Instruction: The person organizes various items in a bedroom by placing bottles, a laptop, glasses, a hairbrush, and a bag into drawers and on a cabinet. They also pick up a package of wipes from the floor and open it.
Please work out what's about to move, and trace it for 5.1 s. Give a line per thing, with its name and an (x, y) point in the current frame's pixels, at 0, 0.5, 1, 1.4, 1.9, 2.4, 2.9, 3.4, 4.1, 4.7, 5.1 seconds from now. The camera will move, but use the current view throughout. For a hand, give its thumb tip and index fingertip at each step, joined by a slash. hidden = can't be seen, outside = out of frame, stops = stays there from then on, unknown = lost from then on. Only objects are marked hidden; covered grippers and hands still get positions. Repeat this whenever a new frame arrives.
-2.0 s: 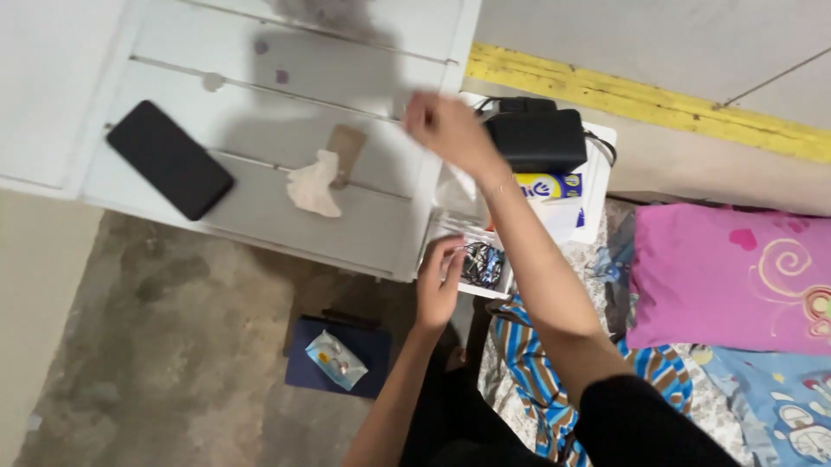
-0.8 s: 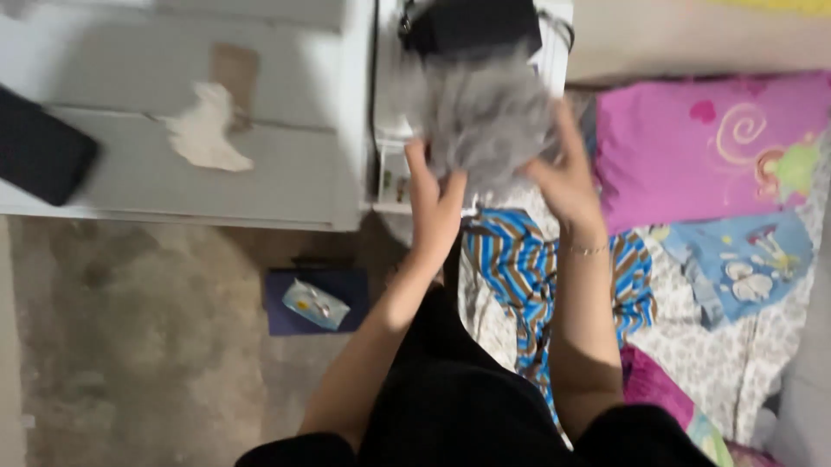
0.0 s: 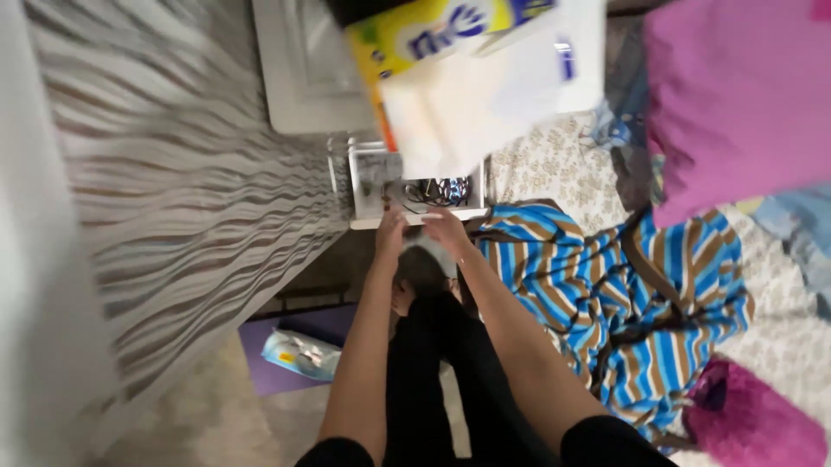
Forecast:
cream handbag: hidden outside outside outside outside outside outside outside outside (406, 389) (390, 309)
small pink case: hidden outside outside outside outside outside outside outside outside (469, 272) (432, 192)
white charger with cable: hidden hidden outside outside outside outside outside outside outside (442, 269) (422, 175)
left hand: (404, 212)/(395, 204) (495, 364)/(494, 346) outside outside outside outside outside outside outside (416, 421)/(412, 449) (388, 331)/(397, 348)
right hand: (423, 220)/(426, 210) (517, 375)/(514, 361) outside outside outside outside outside outside outside (475, 311)/(476, 284) (442, 206)/(439, 186)

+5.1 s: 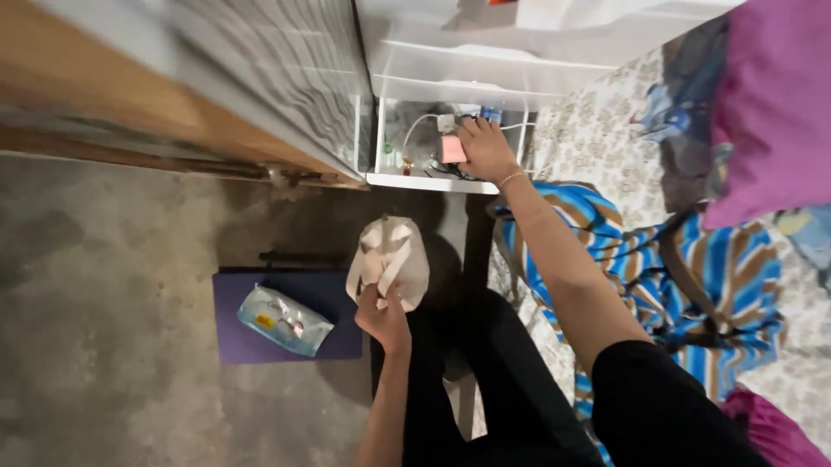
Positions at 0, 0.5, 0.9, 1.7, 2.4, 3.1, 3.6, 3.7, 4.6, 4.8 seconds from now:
cream handbag: (388, 262) (392, 219) (395, 228) (410, 233) (414, 240) (404, 225) (449, 208) (457, 214) (762, 7) outside
small pink case: (453, 148) (462, 124) (453, 162) (453, 162) (453, 162) hidden hidden hidden hidden hidden
white charger with cable: (447, 123) (457, 106) (464, 135) (449, 122) (452, 132) hidden hidden hidden hidden hidden
white plastic drawer: (448, 148) (448, 148) (448, 148) (448, 148) (442, 140) (449, 103) (449, 103) (449, 103) hidden hidden
left hand: (385, 282)/(392, 303) (379, 234)/(392, 247) (387, 237)/(396, 242) (410, 239)/(414, 241) (412, 247)/(417, 255) (414, 229)/(414, 235) (480, 227)/(463, 234) (488, 232)/(470, 245) unknown
right hand: (462, 164)/(464, 138) (466, 136)/(465, 105) (480, 170)/(488, 140) (481, 122)/(474, 109) (447, 188)/(439, 184) (438, 169)/(429, 168) (482, 245)/(466, 187) (494, 260)/(478, 197) outside unknown

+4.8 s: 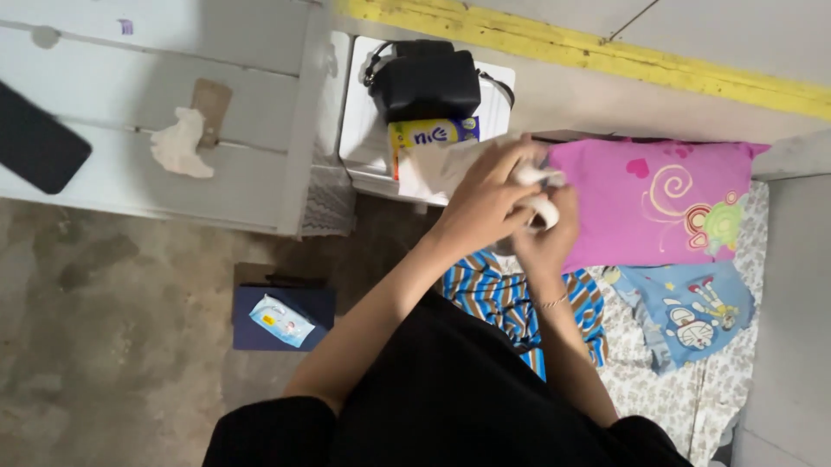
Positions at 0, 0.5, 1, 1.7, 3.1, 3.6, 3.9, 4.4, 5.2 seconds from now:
cream handbag: (474, 169) (513, 34) (450, 17) (466, 9) stops
black smartphone: (36, 140) (36, 140) (36, 140) (36, 140) (383, 125) (369, 144) (371, 126) (377, 128) hidden
left hand: (526, 208)/(535, 190) (471, 163)/(477, 152) (426, 162)/(435, 155) (251, 189)/(246, 178) (409, 192)/(345, 130) (389, 168)/(344, 144) (384, 155)/(351, 134) (397, 165)/(369, 141) (124, 193)/(120, 178)
right hand: (513, 198)/(531, 201) (517, 33)/(561, 25) outside (262, 144)/(247, 144) (404, 156)/(400, 133) (389, 158)/(389, 161) (389, 156)/(393, 158) (387, 133)/(380, 127) (67, 41)/(68, 46)

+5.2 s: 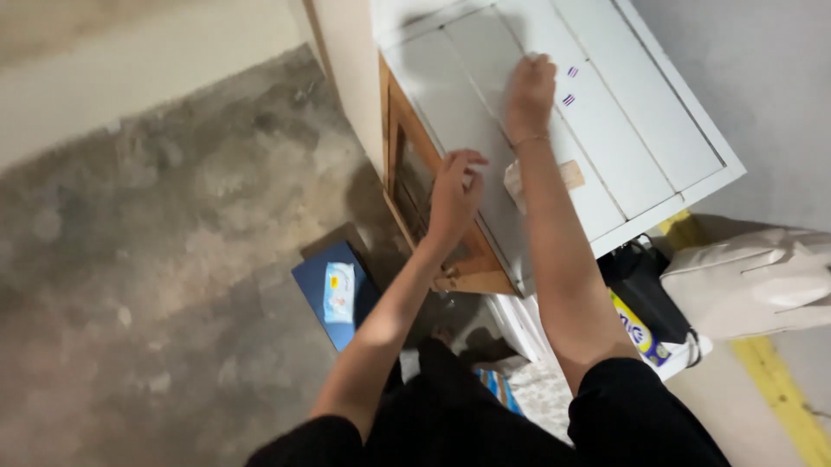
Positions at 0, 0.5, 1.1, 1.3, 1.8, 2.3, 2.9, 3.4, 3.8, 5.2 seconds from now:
small silver coin: (534, 57) (337, 291) outside outside outside outside outside outside outside hidden
left hand: (475, 173)/(486, 166) (327, 288)/(329, 283) outside outside outside outside outside outside outside (207, 374)/(216, 371)
right hand: (526, 72)/(518, 72) (342, 285)/(336, 278) outside outside outside outside outside outside outside (195, 406)/(202, 398)

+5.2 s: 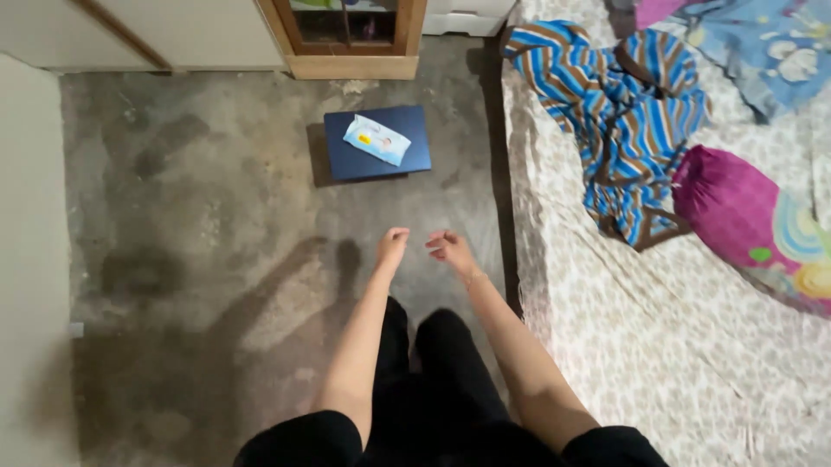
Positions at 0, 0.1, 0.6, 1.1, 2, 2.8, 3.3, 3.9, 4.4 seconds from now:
blue baby wipes pack: (377, 140) (377, 140) (377, 140) (358, 106) outside outside outside outside outside
left hand: (408, 230)/(408, 227) (401, 200)/(400, 199) (380, 160)/(370, 164) (367, 112)/(349, 108) outside outside outside outside outside
right hand: (434, 238)/(429, 236) (425, 206)/(421, 205) (402, 146)/(398, 135) (385, 118)/(385, 110) outside outside outside outside outside

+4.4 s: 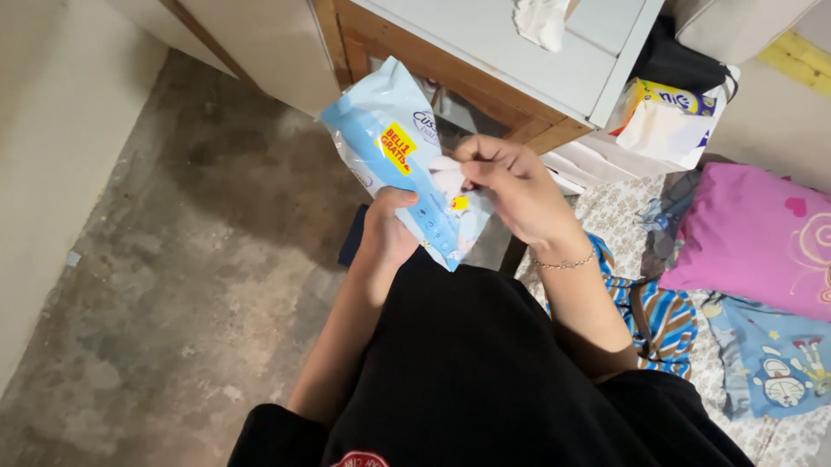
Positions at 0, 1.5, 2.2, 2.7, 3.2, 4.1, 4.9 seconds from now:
blue baby wipes pack: (406, 158) (410, 145) (420, 142) (423, 142) (436, 154) (474, 202) (442, 217)
white wet wipe: (445, 173) hidden hidden (453, 165) (452, 166) (510, 142) (590, 61)
left hand: (422, 182)/(429, 157) (411, 159)/(442, 133) (461, 167)/(443, 129) (445, 156)/(407, 122) (440, 153)/(402, 124) (478, 220)/(449, 139) (437, 223)/(453, 209)
right hand: (461, 168)/(458, 178) (450, 171)/(453, 177) (444, 162)/(446, 170) (468, 154)/(466, 162) (460, 154)/(463, 146) (562, 96)/(557, 97) unknown

